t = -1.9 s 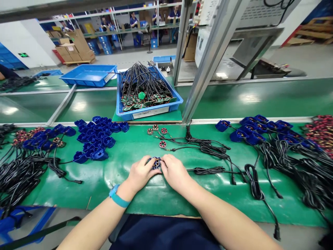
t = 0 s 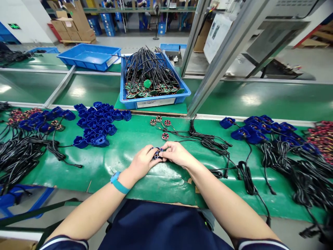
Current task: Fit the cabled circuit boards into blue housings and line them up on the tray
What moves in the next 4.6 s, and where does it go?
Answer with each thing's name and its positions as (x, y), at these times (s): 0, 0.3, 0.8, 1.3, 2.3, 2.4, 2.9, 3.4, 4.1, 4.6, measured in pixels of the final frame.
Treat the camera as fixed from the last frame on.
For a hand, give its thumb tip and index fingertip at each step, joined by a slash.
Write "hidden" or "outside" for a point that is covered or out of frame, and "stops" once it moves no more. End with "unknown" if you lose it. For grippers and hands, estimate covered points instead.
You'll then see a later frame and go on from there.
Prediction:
blue housing with cabled circuit board: (158, 153) (158, 155) (158, 152) (157, 152) (257, 129) (233, 132) stops
blue plastic housing: (100, 141) (100, 141) (100, 141) (100, 141) (112, 139) (117, 140) (146, 145) (145, 146) (145, 145) (147, 149)
round red circuit board with black cable: (165, 136) (165, 136) (165, 136) (165, 136) (165, 136) (165, 136) (165, 136) (158, 155) (157, 155) (161, 151)
left hand: (161, 160)/(158, 151) (163, 161)/(160, 151) (161, 157)/(159, 148) (159, 157)/(158, 147) (133, 141)/(124, 129) (136, 143)/(132, 132) (147, 148)/(148, 141) (148, 149)/(149, 140) (147, 148)/(143, 146) (151, 153)/(146, 141)
right hand: (158, 155)/(161, 152) (161, 154)/(163, 153) (160, 149)/(162, 149) (153, 161)/(157, 151) (259, 128)/(255, 124) (239, 133)/(237, 130) (185, 136)/(186, 134) (157, 161)/(160, 149) (156, 158)/(158, 153) (159, 154)/(159, 149)

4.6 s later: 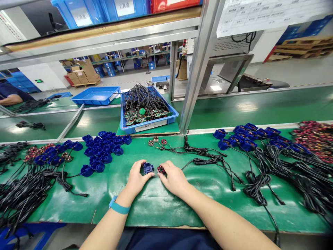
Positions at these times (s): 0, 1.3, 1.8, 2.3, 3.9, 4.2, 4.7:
blue plastic housing: (148, 169) (153, 171) (153, 173) (153, 172) (151, 168) (151, 169) (152, 175)
round red circuit board with black cable: (161, 169) (155, 170) (154, 173) (155, 174) (151, 168) (152, 170) (154, 174)
left hand: (153, 173)/(146, 161) (154, 177)/(155, 166) (154, 181)/(154, 165) (157, 181)/(154, 167) (152, 174)/(151, 167) (153, 174)/(152, 167) (163, 189)/(162, 173)
right hand: (160, 173)/(160, 168) (155, 174)/(156, 171) (156, 177)/(156, 174) (155, 185)/(154, 173) (161, 172)/(159, 169) (163, 170)/(159, 167) unknown

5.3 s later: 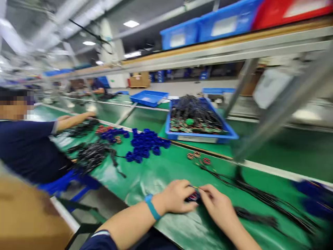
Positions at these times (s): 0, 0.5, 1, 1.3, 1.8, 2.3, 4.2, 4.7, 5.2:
blue plastic housing: (193, 197) (195, 192) (197, 191) (196, 190) (196, 191) (196, 192) hidden hidden outside
round red circuit board with black cable: (193, 197) (197, 192) (198, 192) (198, 192) (196, 192) (196, 192) hidden hidden outside
blue plastic housing: (146, 152) (146, 152) (146, 152) (146, 152) (146, 152) (146, 152) (146, 152) (146, 152) (157, 152)
left hand: (200, 209)/(196, 196) (198, 202)/(197, 189) stops
right hand: (202, 192)/(201, 194) (204, 191)/(202, 192) (206, 193)/(202, 186) (204, 190)/(201, 183) (199, 190)/(196, 183) (198, 193)/(195, 188) unknown

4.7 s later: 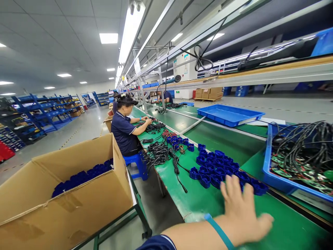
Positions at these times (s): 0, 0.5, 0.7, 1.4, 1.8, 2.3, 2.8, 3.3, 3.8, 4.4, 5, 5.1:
blue plastic housing: (216, 181) (235, 185) (258, 209) (292, 249) outside outside outside outside outside outside outside outside
left hand: (267, 222)/(251, 189) (257, 208)/(248, 197) (273, 229)/(277, 222) outside outside/(307, 240) outside outside outside outside outside outside outside

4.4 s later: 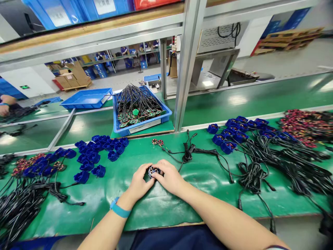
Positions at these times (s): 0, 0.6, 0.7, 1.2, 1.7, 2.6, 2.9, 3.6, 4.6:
left hand: (152, 177)/(152, 165) (154, 178)/(150, 165) (155, 178)/(151, 167) (155, 178)/(156, 168) (156, 179)/(159, 169) (154, 174)/(153, 166) (157, 175)/(156, 168) (157, 177)/(156, 168) (154, 173)/(152, 162)
right hand: (154, 174)/(150, 169) (155, 177)/(152, 168) (155, 178)/(152, 171) (157, 176)/(157, 170) (159, 175)/(159, 174) (156, 176)/(158, 164) (156, 177)/(158, 163) (156, 177)/(157, 169) (156, 179)/(155, 167)

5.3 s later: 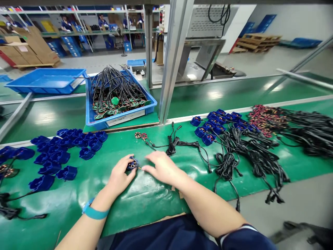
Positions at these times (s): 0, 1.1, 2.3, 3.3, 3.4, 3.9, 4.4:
blue plastic housing: (132, 165) (126, 163) (128, 166) (136, 169) stops
round copper-coil circuit board with black cable: (133, 165) (127, 162) (128, 166) (136, 169) stops
left hand: (135, 167)/(135, 162) (131, 164)/(127, 160) (132, 171)/(131, 157) (140, 174)/(138, 166) stops
right hand: (144, 166)/(146, 159) (185, 131)/(189, 131) (142, 164)/(140, 164) (138, 166)/(145, 173) (138, 166)/(144, 172) (137, 166)/(144, 174) (136, 168)/(145, 174)

